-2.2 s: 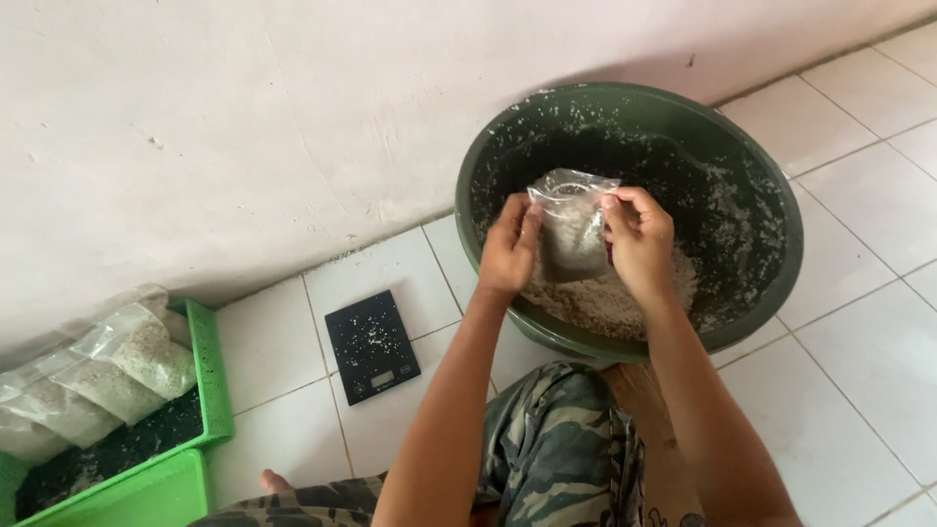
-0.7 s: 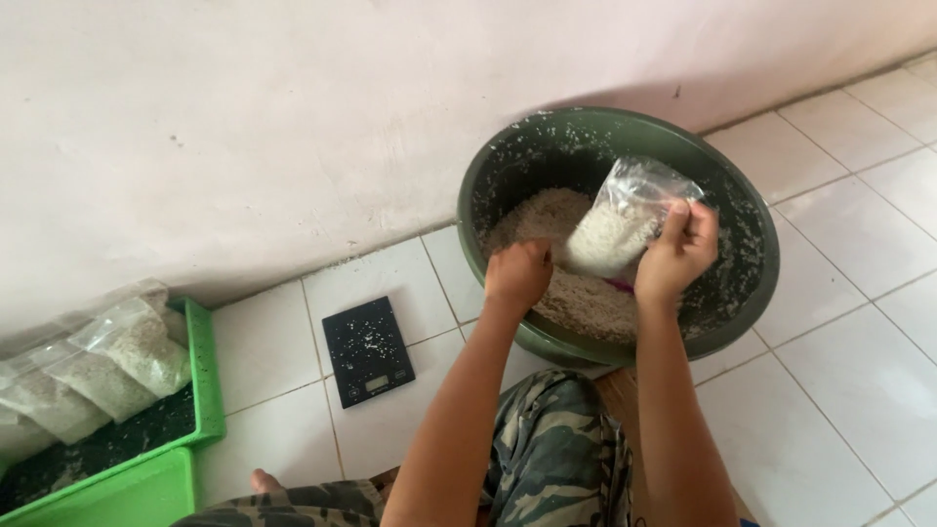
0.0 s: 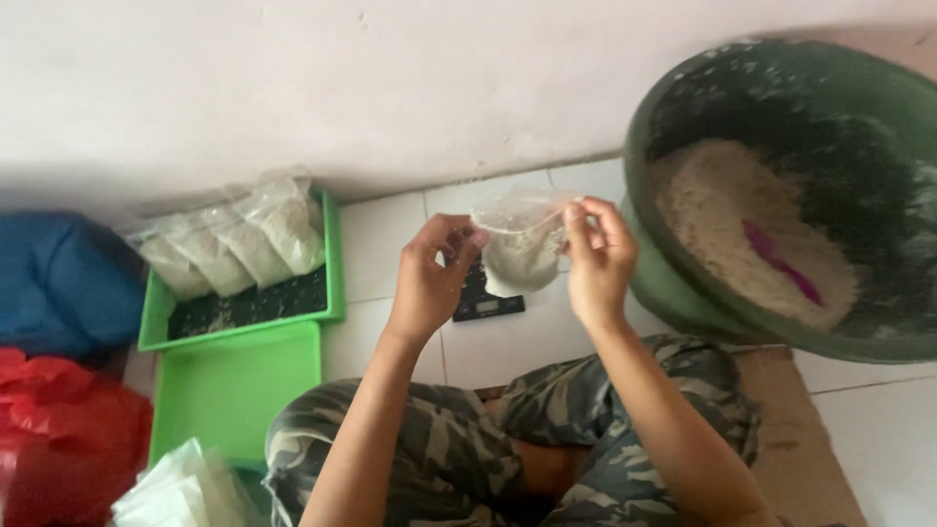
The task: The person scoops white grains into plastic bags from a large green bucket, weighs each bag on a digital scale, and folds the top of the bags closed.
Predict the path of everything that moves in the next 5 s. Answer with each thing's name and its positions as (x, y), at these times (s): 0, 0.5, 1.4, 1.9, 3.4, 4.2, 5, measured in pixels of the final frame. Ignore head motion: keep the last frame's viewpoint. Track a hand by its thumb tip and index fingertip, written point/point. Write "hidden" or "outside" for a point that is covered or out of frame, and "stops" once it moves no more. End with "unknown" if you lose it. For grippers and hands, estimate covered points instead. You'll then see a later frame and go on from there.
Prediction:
clear zip bag of white grains: (520, 243) (474, 255) (477, 255) (476, 254) (757, 213) stops
left hand: (487, 238)/(478, 227) (450, 255)/(447, 253) (450, 269)/(440, 249) (453, 254)/(451, 249) (741, 169)/(747, 170) (748, 171)/(747, 178) (767, 171)/(761, 173)
right hand: (574, 211)/(574, 208) (508, 239)/(508, 239) (520, 258)/(523, 239) (502, 252)/(501, 236) (769, 179)/(809, 158) (774, 183)/(809, 166) (765, 183)/(805, 166)

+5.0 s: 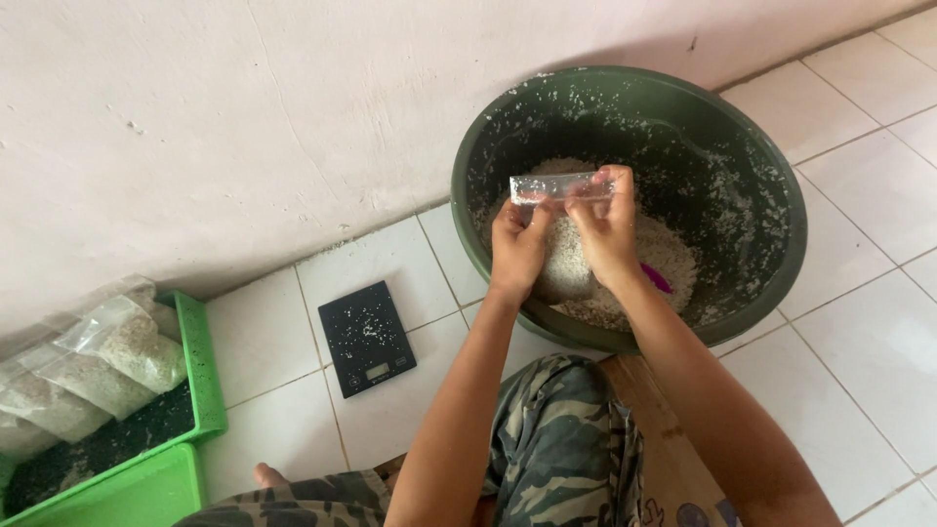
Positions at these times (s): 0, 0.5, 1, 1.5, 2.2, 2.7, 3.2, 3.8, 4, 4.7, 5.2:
clear zip bag of white grains: (564, 234) (564, 234) (557, 233) (556, 229) (552, 227) (561, 226) (561, 225) (563, 226) (567, 227) (644, 203) (547, 264)
left hand: (553, 194)/(550, 195) (557, 202)/(551, 207) (543, 196)/(541, 201) (538, 193)/(536, 201) (536, 191)/(534, 201) (535, 195)/(539, 198) (525, 192)/(532, 200) (517, 196)/(520, 204) (521, 193)/(525, 200) (567, 261)/(564, 260) (557, 287)/(537, 216)
right hand: (565, 200)/(591, 180) (567, 203)/(596, 184) (565, 196)/(589, 180) (571, 189)/(601, 174) (581, 182)/(610, 175) (558, 189)/(565, 188) (564, 189)/(571, 184) (565, 188)/(573, 185) (571, 185)/(578, 185) (680, 173)/(683, 172) (628, 193)/(635, 197)

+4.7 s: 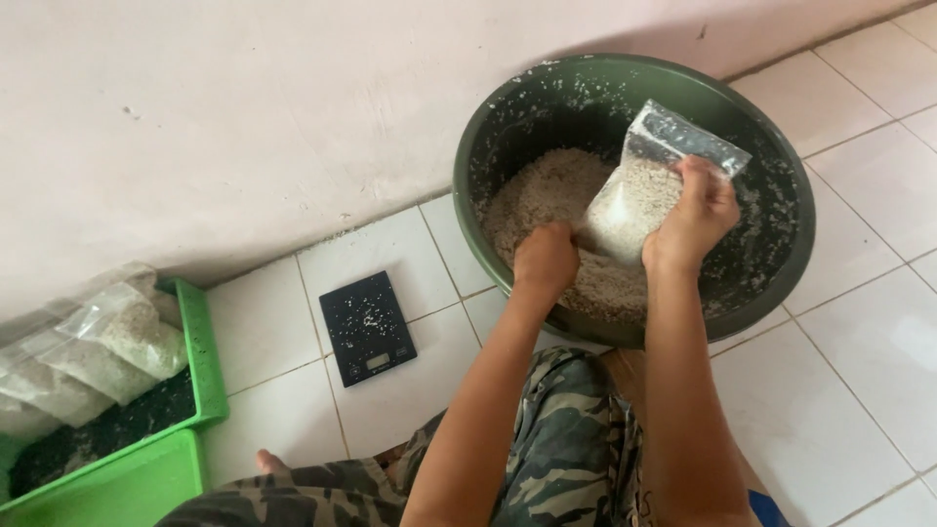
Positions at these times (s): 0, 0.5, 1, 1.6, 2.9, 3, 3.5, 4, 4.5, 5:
clear zip bag of white grains: (649, 190) (597, 209) (126, 442) outside hidden hidden outside stops
left hand: (570, 250)/(566, 249) (560, 274)/(540, 203) (196, 429)/(54, 480) (32, 419)/outside (639, 196)/(629, 183) (619, 204)/(574, 219) (575, 76)/(566, 76) (556, 128)/(578, 149) (244, 349)/(312, 281) outside
right hand: (686, 161)/(689, 160) (633, 181)/(639, 184) (134, 423)/(138, 408) (304, 398)/(313, 392) (672, 163)/(619, 184) (732, 130)/(697, 142) (598, 176)/(587, 203) (667, 85)/(649, 47) (466, 279)/(473, 226) outside

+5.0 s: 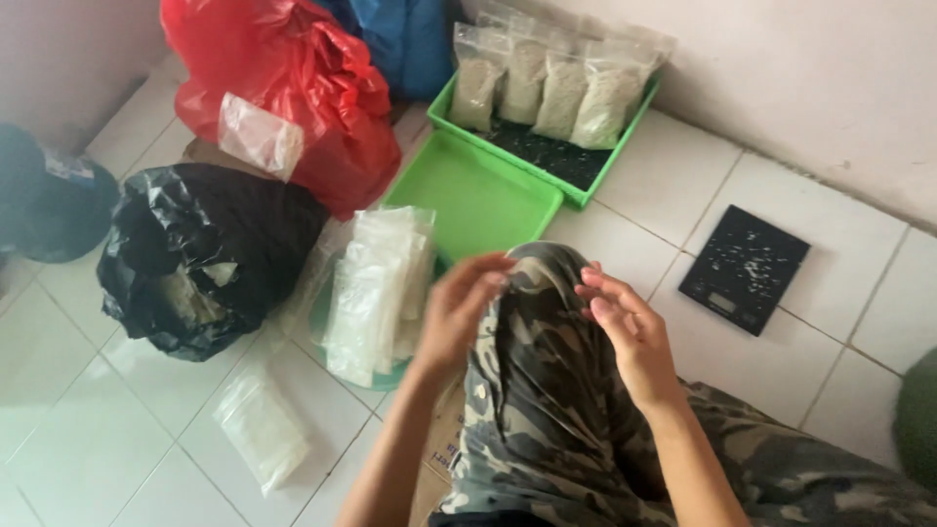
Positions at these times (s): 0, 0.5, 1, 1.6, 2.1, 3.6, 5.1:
clear plastic zip bag: hidden (360, 278) (474, 237) outside outside outside outside
left hand: (500, 276)/(509, 254) (377, 289)/(320, 280) (405, 232)/(436, 176) outside outside outside outside
right hand: (592, 302)/(584, 277) (677, 334)/(663, 323) (724, 384)/(709, 363) outside outside outside outside

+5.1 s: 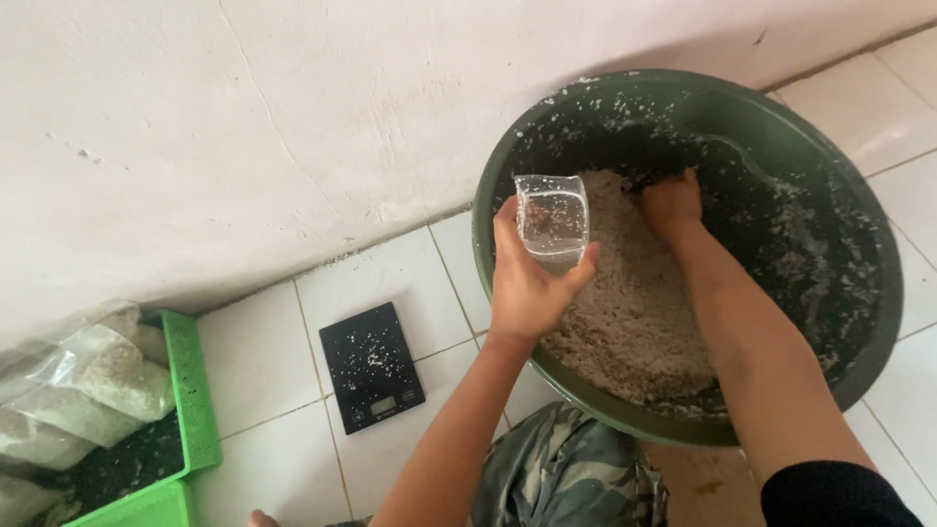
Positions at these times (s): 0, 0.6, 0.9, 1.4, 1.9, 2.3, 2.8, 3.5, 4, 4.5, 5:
clear plastic zip bag: (553, 222) (550, 223) (551, 230) (564, 225) (597, 235) (639, 266) (661, 289) (662, 289) (615, 274) (601, 268) (608, 264)
purple plastic spoon: (638, 196) (698, 234) (730, 254) (750, 282) (779, 322) (814, 371) outside outside outside (723, 281) (700, 307)
left hand: (599, 248)/(519, 194) (599, 249)/(519, 192) (617, 263)/(522, 196) (622, 266)/(534, 188) (636, 283)/(564, 196) (645, 320)/(618, 234) (650, 333)/(640, 263) (662, 346)/(642, 249) (621, 325)/(594, 242) (624, 319)/(580, 237) (627, 314)/(584, 224)
right hand: (632, 200)/(644, 208) (675, 269)/(683, 275) (741, 221)/(754, 238) (668, 245)/(682, 244) (722, 278)/(686, 264) (716, 297)/(739, 333) (838, 281)/(833, 298) (708, 294)/(728, 317) (838, 244)/(831, 268) (705, 257)/(711, 263) (677, 280)/(684, 289)

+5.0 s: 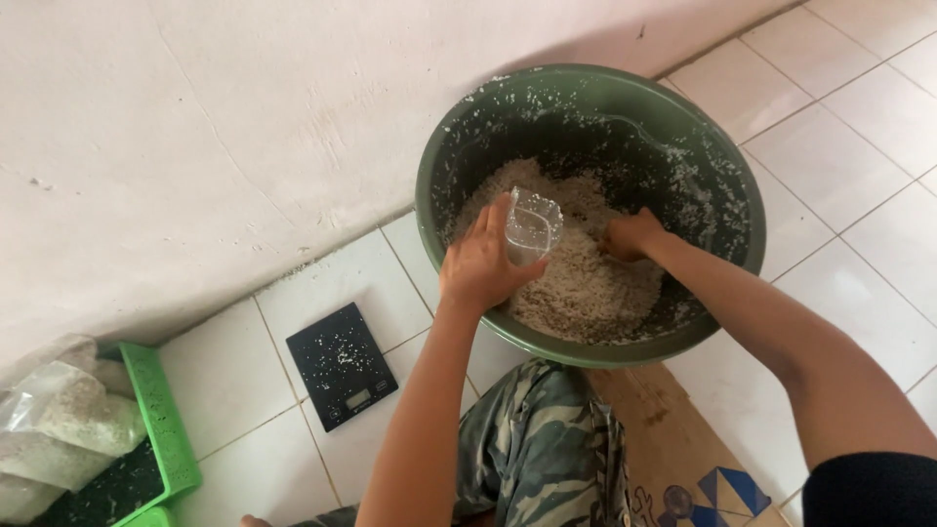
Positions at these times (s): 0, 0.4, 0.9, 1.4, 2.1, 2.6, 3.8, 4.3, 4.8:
purple plastic spoon: (603, 246) (603, 254) (626, 182) (568, 220) (618, 187) (582, 233) (598, 181) (588, 182) (576, 183)
right hand: (604, 244)/(612, 251) (606, 246)/(608, 261) (653, 169)/(648, 189) (574, 197)/(588, 214) (656, 177)/(665, 205) (586, 225)/(594, 229) (633, 168)/(629, 178) (548, 221)/(564, 245) (621, 184)/(632, 212)

